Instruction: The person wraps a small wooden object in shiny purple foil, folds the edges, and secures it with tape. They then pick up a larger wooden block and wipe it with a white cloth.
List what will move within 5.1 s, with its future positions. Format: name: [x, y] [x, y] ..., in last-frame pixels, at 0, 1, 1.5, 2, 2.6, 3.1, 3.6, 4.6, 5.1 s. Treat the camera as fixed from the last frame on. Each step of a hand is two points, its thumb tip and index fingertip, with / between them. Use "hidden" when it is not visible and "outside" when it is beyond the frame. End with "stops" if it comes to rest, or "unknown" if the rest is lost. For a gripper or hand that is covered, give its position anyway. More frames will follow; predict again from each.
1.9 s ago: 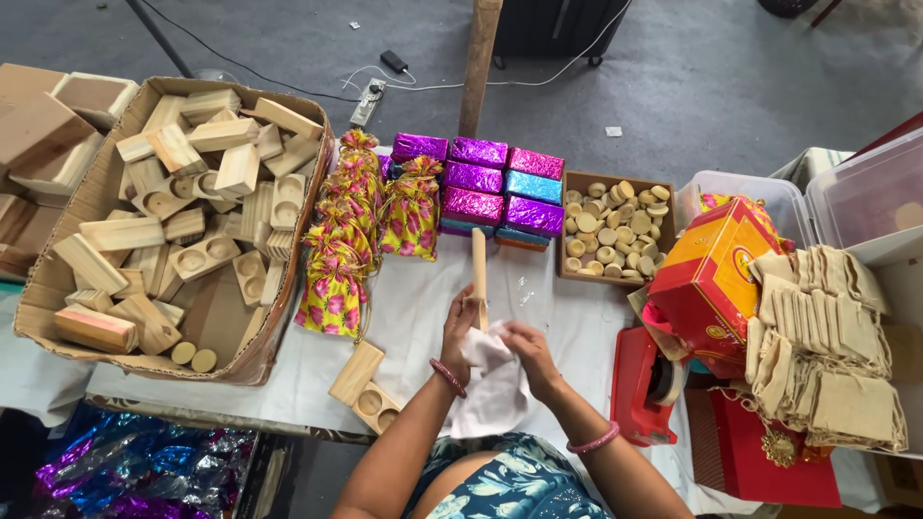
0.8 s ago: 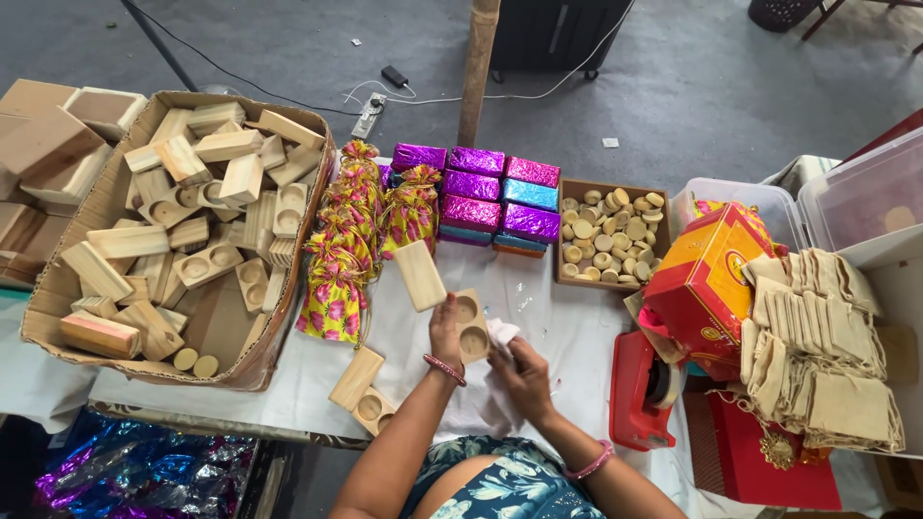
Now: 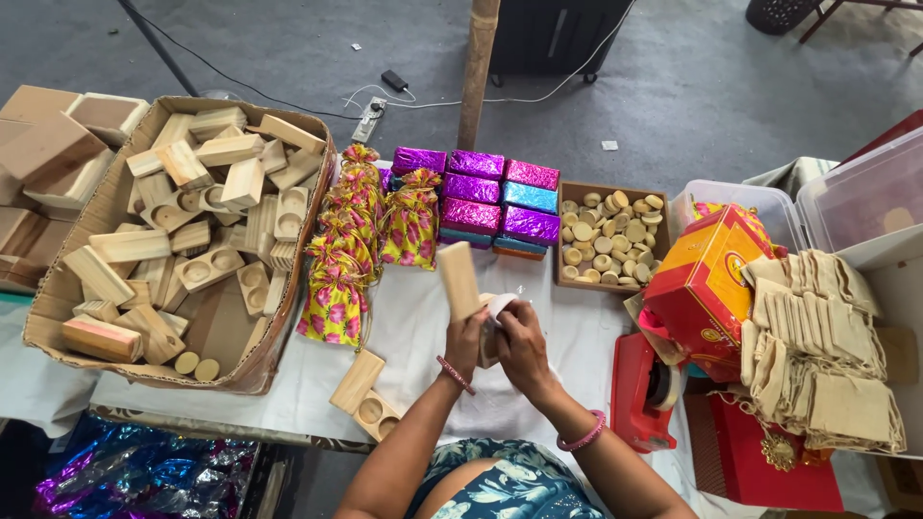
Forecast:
wooden two-well box with swivel lid: [473, 304] [480, 286] [501, 310] [482, 313] [499, 348] [497, 349] [496, 347] [501, 339] [500, 331]
white wiping cloth: [503, 308] [490, 334] [527, 289] [496, 318] [549, 286] [519, 301] [519, 297] [499, 304] [523, 306]
left hand: [482, 309]/[483, 300] [469, 295]/[476, 293] [493, 317]/[495, 300] [475, 319]/[485, 311] [493, 346]/[501, 338] [492, 344]/[502, 336] [491, 339]/[503, 333] stops
right hand: [501, 327]/[497, 312] [499, 344]/[494, 338] [513, 303]/[519, 275] [506, 335]/[500, 321] [543, 300]/[546, 286] [517, 327]/[512, 310] [518, 322]/[512, 309] [517, 319]/[509, 304] [522, 320]/[516, 311]

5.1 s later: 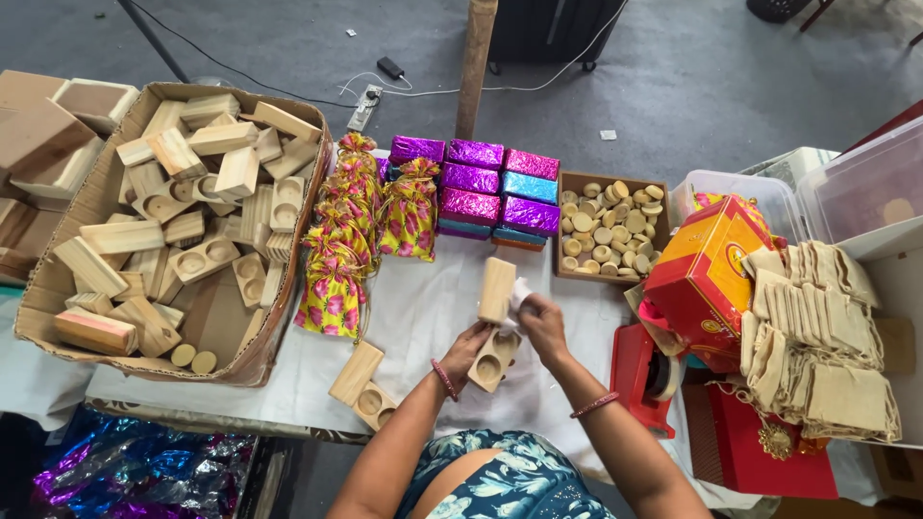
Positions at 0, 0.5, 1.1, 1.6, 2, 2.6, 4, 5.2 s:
wooden two-well box with swivel lid: [496, 326] [472, 309] [482, 310] [480, 298] [465, 303] [472, 306] [489, 298] [492, 308]
white wiping cloth: [519, 300] [500, 325] [489, 332] [481, 330] [498, 304] [502, 323] [479, 329] [517, 297]
left hand: [489, 328]/[501, 323] [470, 315]/[480, 307] [470, 319]/[479, 306] [466, 308]/[472, 293] [458, 307]/[470, 297] [481, 332]/[479, 307] [459, 303]/[484, 300] [459, 306]/[488, 308]
right hand: [519, 315]/[512, 305] [500, 336]/[497, 322] [487, 337]/[488, 327] [478, 358]/[475, 347] [499, 340]/[493, 319] [505, 342]/[496, 324] [486, 352]/[484, 331] [525, 327]/[516, 314]

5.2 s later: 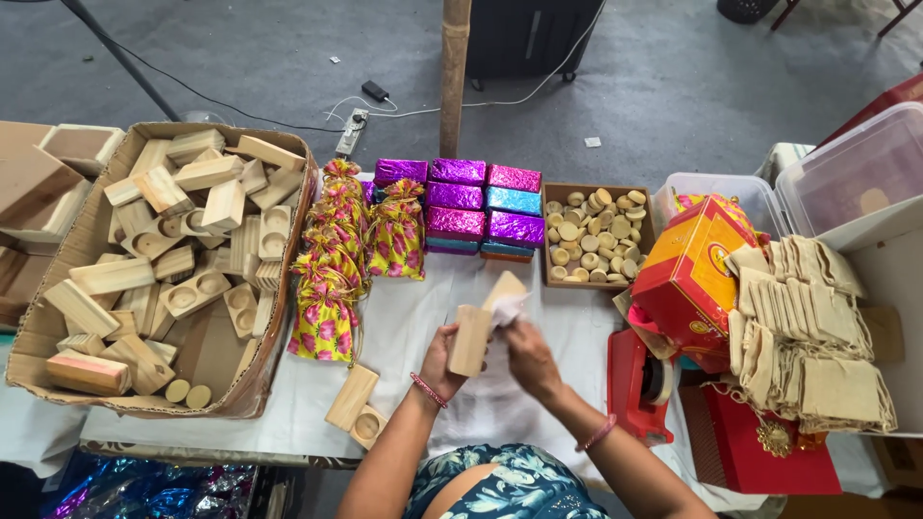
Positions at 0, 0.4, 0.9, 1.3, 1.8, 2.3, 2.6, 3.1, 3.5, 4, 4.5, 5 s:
wooden two-well box with swivel lid: [483, 321] [489, 323] [480, 309] [490, 300] [488, 319] [466, 305] [467, 295] [477, 306] [482, 312] [473, 307] [458, 315] [470, 325]
white wiping cloth: [508, 308] [491, 297] [484, 314] [490, 311] [496, 333] [494, 338] [467, 352] [492, 335] [499, 347] [497, 348] [495, 360] [503, 316]
left hand: [451, 322]/[480, 322] [459, 316]/[483, 314] [470, 324]/[480, 310] [482, 335]/[478, 309] [464, 326]/[488, 322] [460, 314]/[459, 296] [442, 305]/[450, 291] [471, 319]/[477, 305] [477, 328]/[475, 304] [467, 321]/[475, 307] [455, 325]/[466, 313] [467, 334]/[475, 324]
right hand: [518, 339]/[507, 326] [487, 346]/[479, 326] [495, 336]/[484, 319] [510, 327]/[498, 316] [504, 346]/[495, 331] [507, 348]/[497, 334] [480, 374]/[478, 363] [489, 348]/[492, 330] [497, 336]/[491, 331] [498, 349]/[492, 340] [496, 355]/[491, 345] [506, 350]/[498, 341]

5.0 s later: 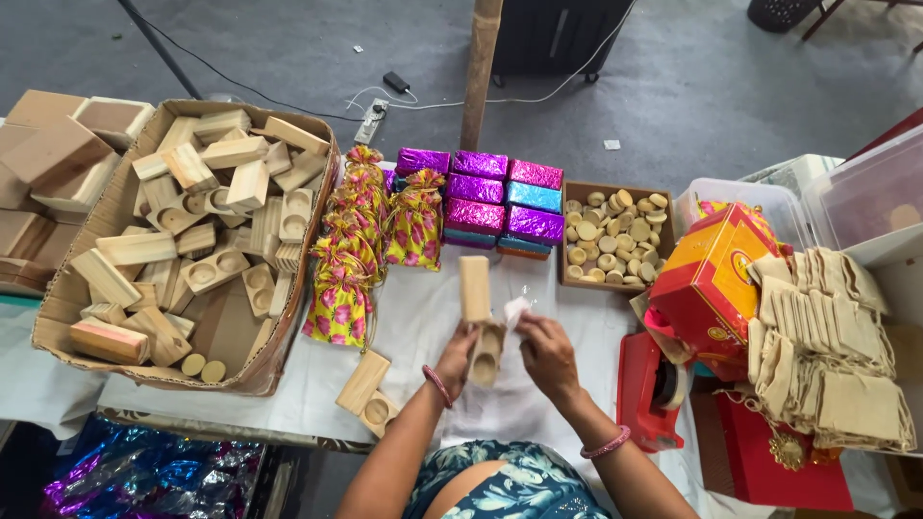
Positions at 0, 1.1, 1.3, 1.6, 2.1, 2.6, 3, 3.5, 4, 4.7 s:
wooden two-well box with swivel lid: [482, 320] [496, 341] [513, 353] [517, 347] [494, 327] [489, 312] [486, 302] [484, 300] [476, 302] [496, 321]
white wiping cloth: [516, 313] [508, 339] [507, 305] [550, 294] [506, 354] [499, 342] [498, 343] [495, 365] [488, 346] [510, 347]
left hand: [478, 328]/[487, 319] [495, 348]/[507, 340] [510, 362]/[521, 353] [511, 359]/[523, 344] [492, 335]/[500, 320] [480, 327]/[485, 310] [477, 314]/[479, 297] [476, 315]/[473, 294] [476, 314]/[480, 303] [487, 329]/[497, 329]
right hand: [518, 347]/[510, 337] [519, 352]/[512, 346] [509, 342]/[502, 321] [532, 314]/[542, 284] [514, 361]/[506, 346] [502, 341]/[497, 331] [505, 338]/[500, 326] [495, 355]/[490, 348] [497, 370]/[494, 357] [512, 336]/[501, 321]

